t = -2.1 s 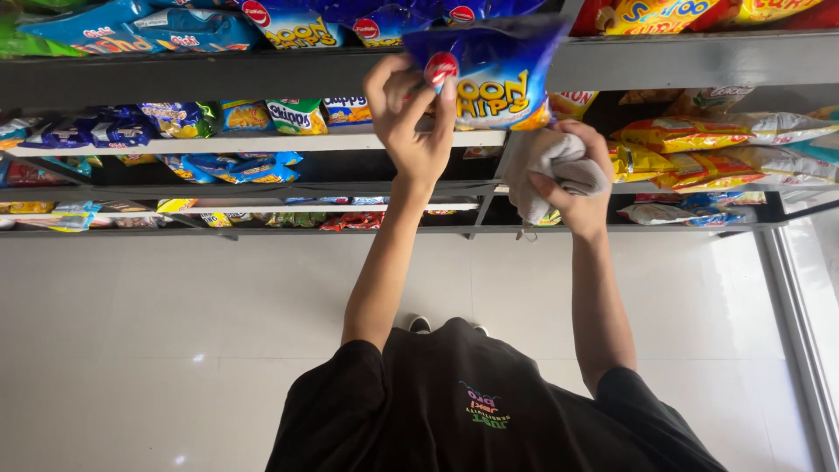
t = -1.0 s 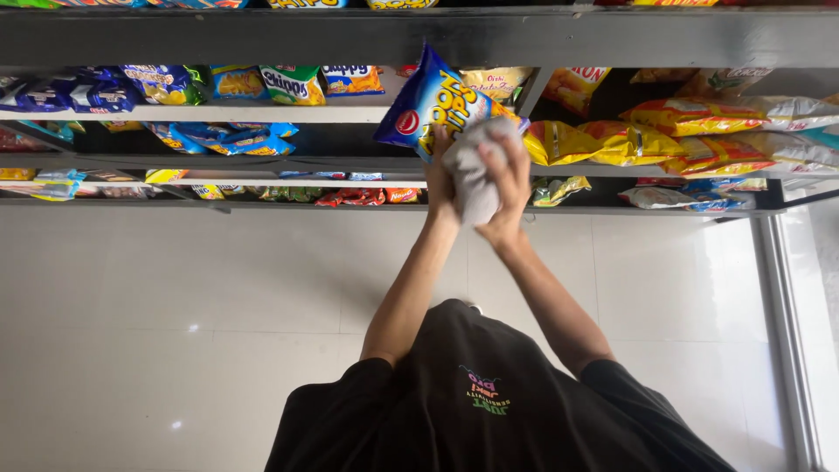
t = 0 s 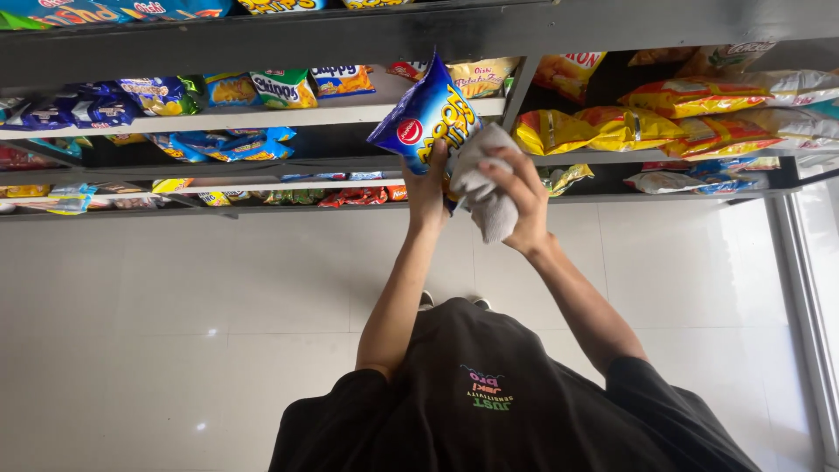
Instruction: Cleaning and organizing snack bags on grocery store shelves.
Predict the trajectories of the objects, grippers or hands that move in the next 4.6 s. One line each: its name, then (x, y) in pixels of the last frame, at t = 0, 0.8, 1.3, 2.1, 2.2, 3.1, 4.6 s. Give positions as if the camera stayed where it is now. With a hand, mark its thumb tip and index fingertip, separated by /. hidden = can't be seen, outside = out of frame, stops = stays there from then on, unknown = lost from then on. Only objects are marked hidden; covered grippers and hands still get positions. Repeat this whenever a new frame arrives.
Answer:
blue Moon Chips bag: (430, 125) (485, 128) (455, 174) (447, 187) (446, 191) (440, 191) (452, 209)
gray cleaning cloth: (485, 181) (454, 176) (527, 116) (479, 164) (471, 167) (461, 181) (484, 162)
left hand: (447, 140)/(426, 128) (482, 187)/(459, 148) (468, 184)/(439, 147) (446, 176)/(434, 135) (458, 182)/(432, 135) (454, 174)/(435, 153) (461, 198)/(456, 157)
right hand: (461, 207)/(481, 163) (429, 207)/(430, 165) (512, 120)/(524, 91) (458, 180)/(473, 134) (452, 191)/(466, 135) (444, 198)/(455, 148) (462, 192)/(467, 144)

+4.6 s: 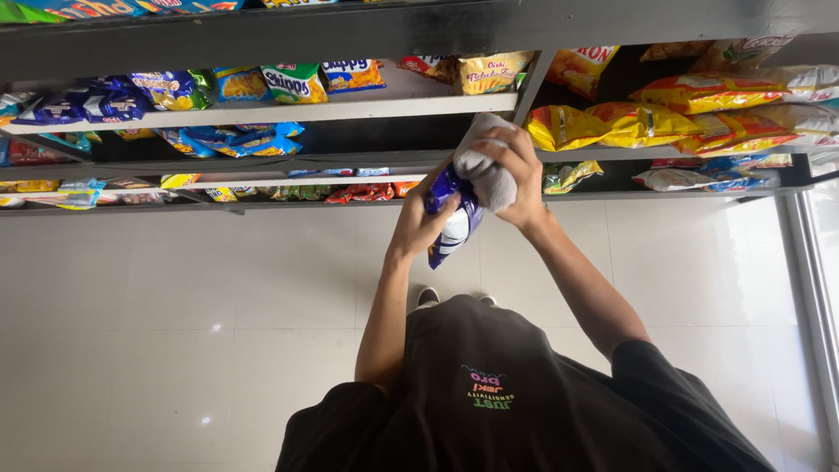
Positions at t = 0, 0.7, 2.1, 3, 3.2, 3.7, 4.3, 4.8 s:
blue Moon Chips bag: (455, 210) (457, 193) (445, 211) (442, 219) (469, 224) (468, 232) (410, 182) (462, 221)
gray cleaning cloth: (488, 163) (505, 146) (461, 183) (463, 174) (466, 161) (462, 176) (449, 216) (472, 165)
left hand: (465, 199)/(459, 158) (453, 188)/(448, 172) (437, 193)/(438, 175) (420, 155)/(435, 168) (447, 161)/(450, 179) (447, 173)/(450, 172) (352, 165)/(397, 166) (438, 178)/(438, 177)
right hand: (465, 193)/(471, 145) (483, 156)/(497, 122) (474, 225)/(449, 155) (452, 211)/(444, 156) (458, 185)/(455, 133) (447, 205)/(449, 160) (443, 255)/(429, 221) (462, 196)/(462, 140)

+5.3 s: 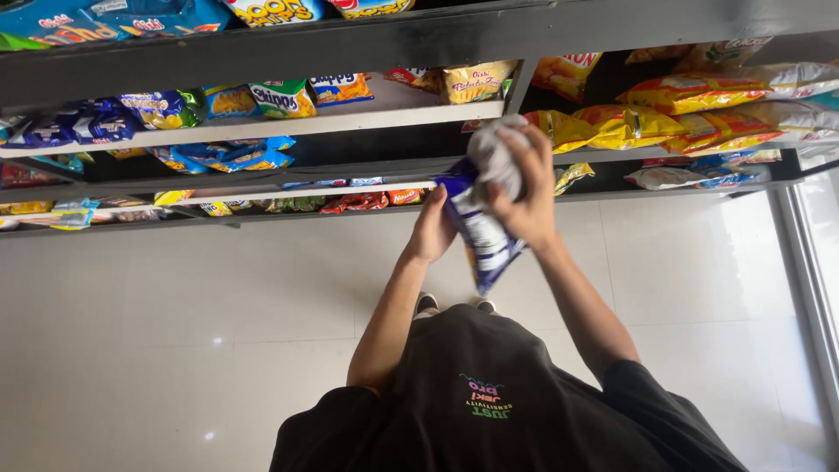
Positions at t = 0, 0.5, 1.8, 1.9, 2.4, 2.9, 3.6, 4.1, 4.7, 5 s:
blue Moon Chips bag: (480, 220) (500, 212) (513, 176) (520, 171) (543, 146) (565, 153) (577, 157) (572, 161) (559, 149) (530, 126)
gray cleaning cloth: (498, 155) (542, 151) (567, 189) (576, 183) (610, 158) (622, 165) (630, 178) (628, 181) (624, 163) (636, 133)
left hand: (440, 191)/(469, 175) (527, 208)/(517, 131) (519, 191)/(504, 158) (527, 189)/(512, 146) (527, 167)/(517, 120) (552, 166)/(543, 122) (565, 172)/(557, 126) (564, 172)/(556, 125) (546, 163)/(539, 119) (519, 139)/(508, 109)
right hand: (480, 188)/(495, 134) (529, 175)/(547, 117) (506, 223)/(598, 143) (514, 213)/(599, 142) (544, 174)/(637, 115) (544, 192)/(653, 118) (559, 191)/(657, 135) (555, 193)/(654, 136) (567, 171)/(660, 127) (601, 174)/(672, 98)

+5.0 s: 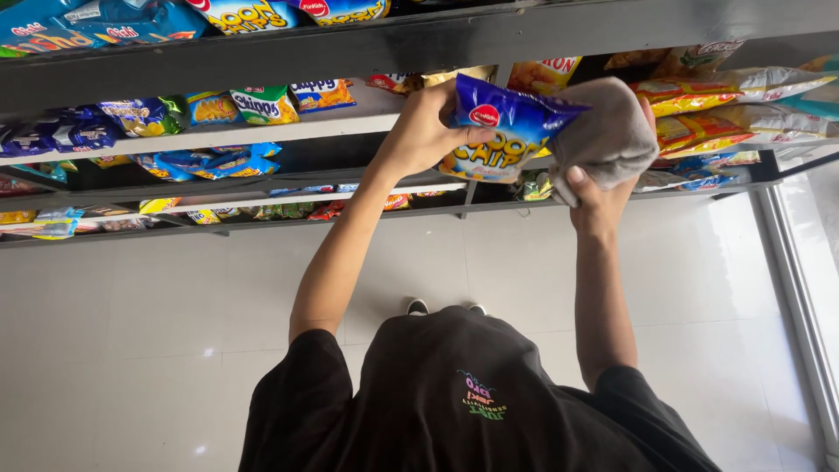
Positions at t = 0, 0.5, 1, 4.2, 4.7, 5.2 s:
blue Moon Chips bag: (505, 128) (512, 163) (496, 167) hidden hidden hidden
gray cleaning cloth: (606, 134) (585, 132) (558, 127) hidden outside outside
blue Moon Chips bag: hidden hidden hidden (311, 155) (331, 141) (365, 92)
left hand: (494, 141)/(483, 112) (505, 184)/(502, 131) (486, 183)/(473, 141) (265, 175)/(275, 166) (291, 111)/(297, 102) (328, 63)/(321, 63)
right hand: (574, 174)/(638, 100) (528, 148)/(611, 97) (512, 149)/(581, 93) unknown

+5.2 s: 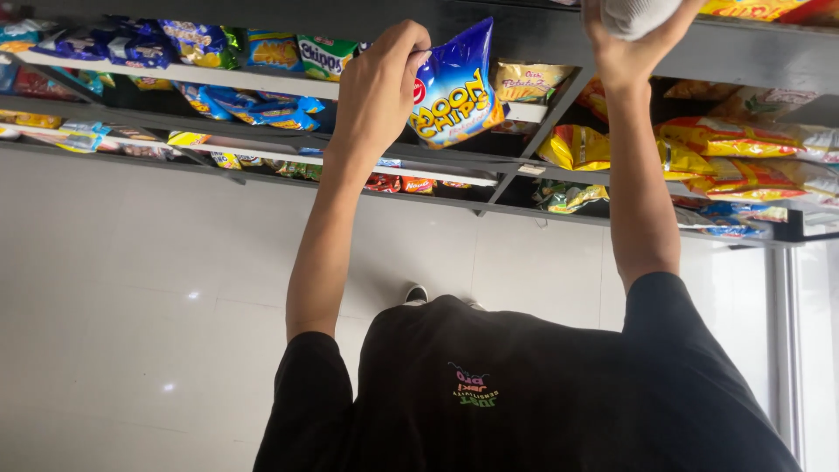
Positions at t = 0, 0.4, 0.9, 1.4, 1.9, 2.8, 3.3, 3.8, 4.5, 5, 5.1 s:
gray cleaning cloth: (637, 13) (533, 94) (528, 103) (507, 129) (516, 161) (520, 222) (468, 188) (481, 177) (493, 194) (476, 169) (485, 151)
blue Moon Chips bag: (454, 89) (487, 104) (470, 122) (464, 133) (478, 127) (391, 167) (389, 124) (408, 129) (419, 127) (416, 113) (411, 128)
left hand: (423, 54)/(420, 52) (471, 71)/(470, 66) (478, 153)/(478, 120) (458, 143)/(469, 112) (477, 181)/(478, 116) (423, 328)/(381, 196) (334, 156)/(399, 106) (373, 176)/(410, 130) (380, 157)/(402, 100) (424, 174)/(392, 126) (418, 175)/(403, 129)
right hand: (590, 0)/outside (484, 140)/(548, 54) (487, 144)/(537, 74) (480, 152)/(509, 87) (472, 187)/(512, 126) (483, 267)/(519, 225) (417, 259)/(429, 189) (430, 249)/(442, 169) (439, 264)/(448, 205) (430, 226)/(437, 172) (433, 214)/(464, 129)

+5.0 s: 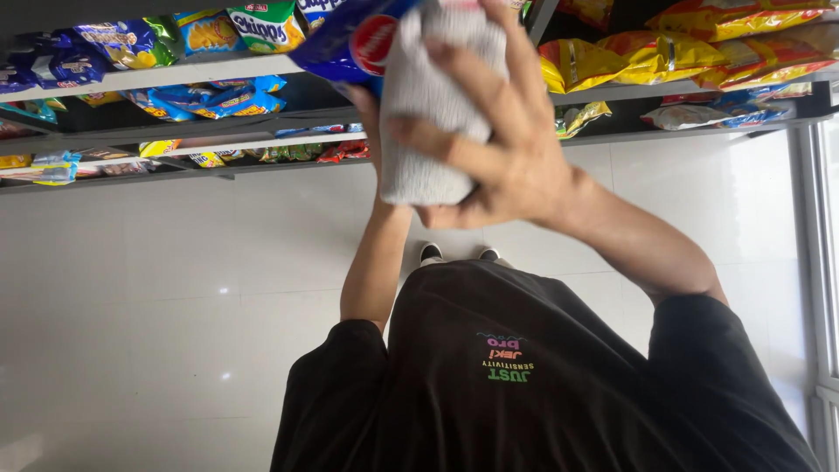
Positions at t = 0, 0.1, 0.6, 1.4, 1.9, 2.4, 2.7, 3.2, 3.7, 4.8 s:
gray cleaning cloth: (440, 105) (443, 80) (455, 73) (435, 141) (493, 62) (486, 69) (426, 136) (467, 82) (427, 74) (467, 71)
blue Moon Chips bag: (361, 55) (363, 76) (389, 99) (351, 62) (394, 95) (413, 55) (372, 50) (414, 121) (374, 78) (393, 102)
left hand: (389, 127)/(337, 79) (385, 130)/(355, 79) (405, 134)/(403, 86) (282, 118)/(310, 53) (354, 119)/(353, 67) (340, 104)/(388, 35) (337, 68)/(334, 13) (428, 157)/(420, 71) (384, 104)/(384, 77) (343, 104)/(359, 47)
right hand: (406, 185)/(394, 121) (402, 171)/(410, 58) (417, 134)/(429, 23) (417, 226)/(398, 174) (467, 82)/outside (447, 109)/outside (413, 207)/(394, 146) (434, 132)/(454, 32) (407, 126)/(403, 33) (449, 101)/(450, 23)

